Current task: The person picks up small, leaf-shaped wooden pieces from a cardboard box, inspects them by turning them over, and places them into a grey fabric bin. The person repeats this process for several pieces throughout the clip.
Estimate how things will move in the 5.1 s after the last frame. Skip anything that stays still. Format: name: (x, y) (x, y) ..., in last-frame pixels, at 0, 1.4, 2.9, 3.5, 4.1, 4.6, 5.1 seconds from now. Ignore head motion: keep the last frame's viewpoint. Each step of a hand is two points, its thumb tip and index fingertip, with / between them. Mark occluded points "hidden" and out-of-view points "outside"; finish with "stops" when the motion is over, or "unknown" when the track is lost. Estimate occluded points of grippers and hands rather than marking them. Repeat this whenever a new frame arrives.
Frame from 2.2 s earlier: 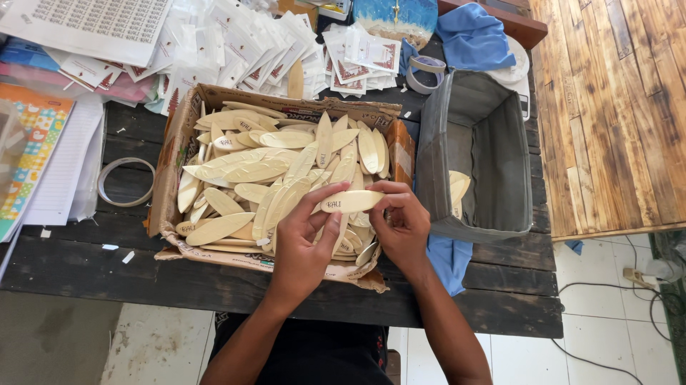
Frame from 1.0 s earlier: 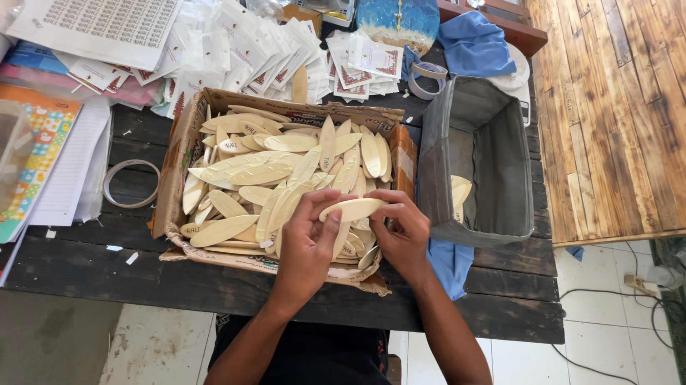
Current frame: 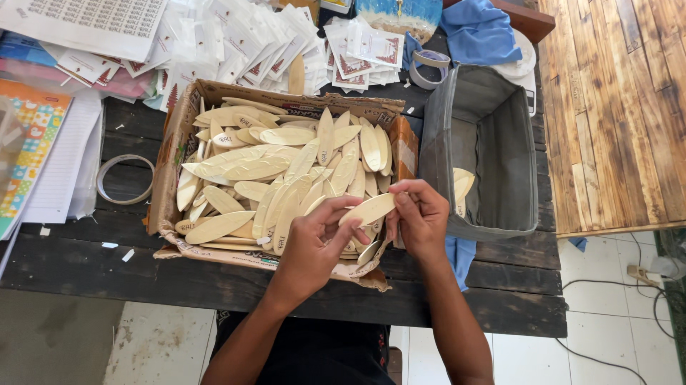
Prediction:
leaf-shaped wooden piece: (369, 211) (372, 212) (506, 148) (461, 115) (455, 125) stops
left hand: (359, 223)/(364, 204) (362, 221)/(371, 225) (375, 227)/(376, 221) (382, 229)/(380, 223) (384, 230)/(381, 227) (386, 232)/(383, 227) (366, 222)/(371, 212)
right hand: (401, 195)/(391, 188) (402, 191)/(405, 184) (538, 147)/(551, 154) (473, 113)/(470, 116) (459, 136)/(448, 123) (442, 141)/(441, 129) (478, 125)/(466, 122)

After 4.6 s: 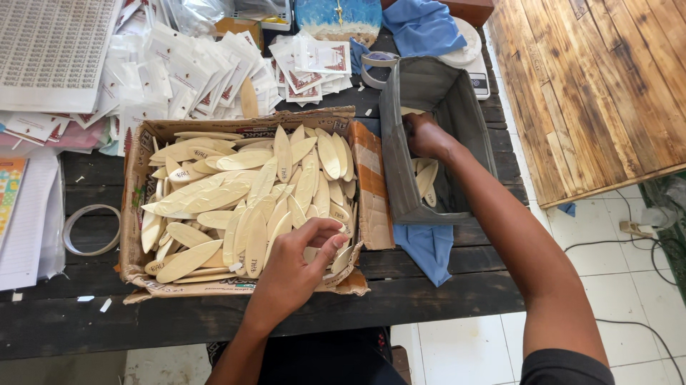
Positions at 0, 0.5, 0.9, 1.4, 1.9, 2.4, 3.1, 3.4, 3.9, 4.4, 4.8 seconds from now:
left hand: (345, 238)/(344, 233) (325, 232)/(329, 221) (292, 216)/(288, 198) (262, 221)/(261, 221) (251, 224)/(252, 219) (255, 224)/(243, 200) (259, 227)/(270, 221) (261, 226)/(273, 223) (269, 221)/(275, 219) (271, 218)/(276, 218) (265, 219)/(270, 219)
right hand: (405, 135)/(402, 124) (427, 117)/(416, 115) (331, 220)/(327, 213) (290, 230)/(308, 215) (295, 204)/(295, 202) (316, 200)/(308, 196) (310, 206)/(303, 192) (342, 190)/(331, 179) (420, 123)/(411, 110) (407, 138)/(414, 117) (445, 107)/(439, 105)

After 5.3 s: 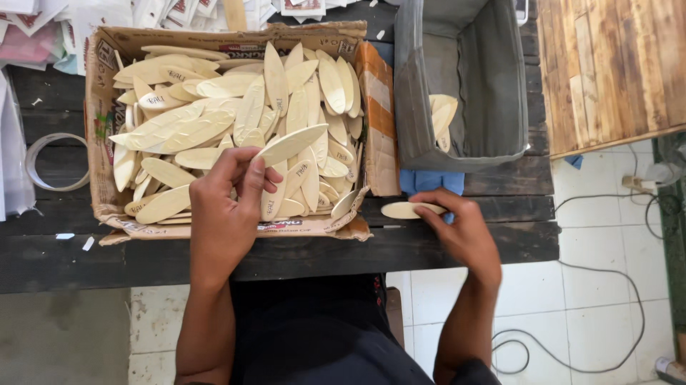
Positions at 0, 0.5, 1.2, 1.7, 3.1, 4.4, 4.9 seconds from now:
leaf-shaped wooden piece: (413, 210) (396, 209) (345, 225) stops
leaf-shaped wooden piece: (290, 144) (288, 151) (279, 152) (278, 158) (284, 161) stops
left hand: (256, 159)/(268, 156) (247, 157)/(262, 155) (238, 160)/(256, 159) (251, 163)/(260, 166) (265, 171)/(262, 175) (272, 176)/(274, 182) (264, 168)/(269, 174)
right hand: (416, 208)/(410, 200) (397, 205)/(402, 196) (296, 158)/(296, 122) (294, 156)/(286, 139) (296, 159)/(288, 145) (303, 156)/(299, 153) (310, 158)/(298, 149)

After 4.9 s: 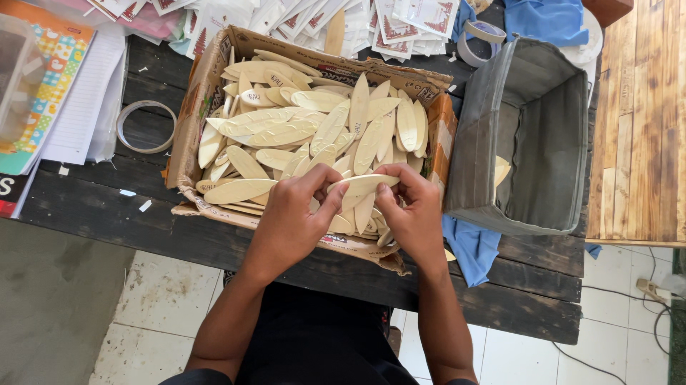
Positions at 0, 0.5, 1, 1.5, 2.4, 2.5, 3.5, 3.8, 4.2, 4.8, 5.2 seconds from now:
left hand: (343, 185)/(345, 192) (347, 189)/(346, 195) (340, 179)/(343, 188) (339, 176)/(341, 183) (342, 179)/(343, 188) (342, 179)/(344, 188) (335, 188)/(354, 171) (334, 190)/(357, 171) (335, 188)/(353, 176) (339, 192)/(348, 181) (341, 195)/(346, 185)
right hand: (381, 186)/(371, 175) (380, 185)/(375, 177) (395, 180)/(370, 167) (396, 181)/(371, 166) (383, 186)/(372, 170) (382, 187)/(373, 169) stops

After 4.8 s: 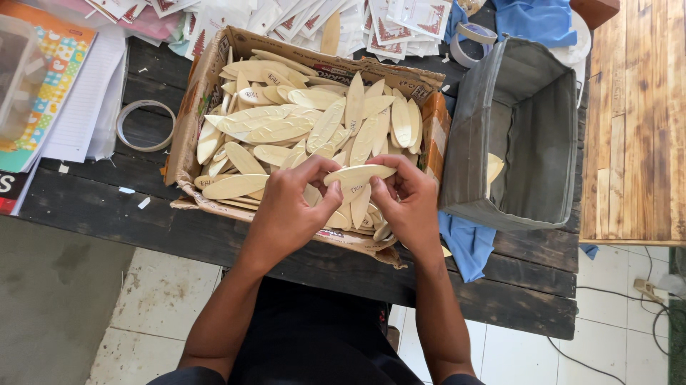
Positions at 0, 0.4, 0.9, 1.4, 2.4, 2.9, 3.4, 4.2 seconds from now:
left hand: (335, 186)/(344, 175) (337, 188)/(342, 179) (335, 188)/(345, 175) (337, 191)/(349, 182) (339, 189)/(345, 192) (341, 183)/(351, 188) stops

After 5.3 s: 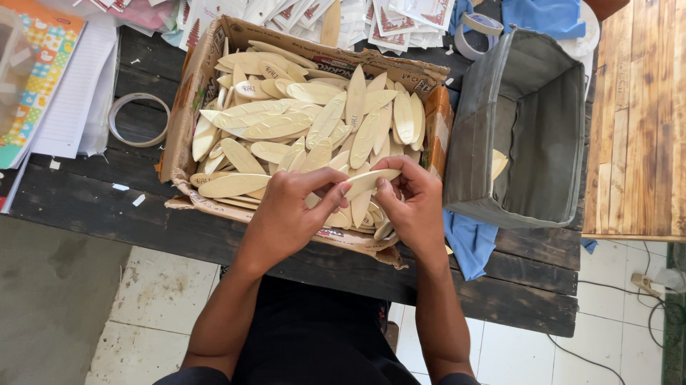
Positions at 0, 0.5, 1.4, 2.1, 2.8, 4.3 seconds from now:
left hand: (347, 186)/(356, 191) (341, 180)/(353, 183) (329, 175)/(350, 171) (338, 179)/(354, 174) (337, 181)/(356, 163) (341, 186)/(350, 175)
right hand: (378, 180)/(372, 169) (386, 181)/(374, 163) (384, 172)/(373, 158) (379, 176)/(377, 160) (383, 175)/(380, 157) (378, 178)/(371, 160)

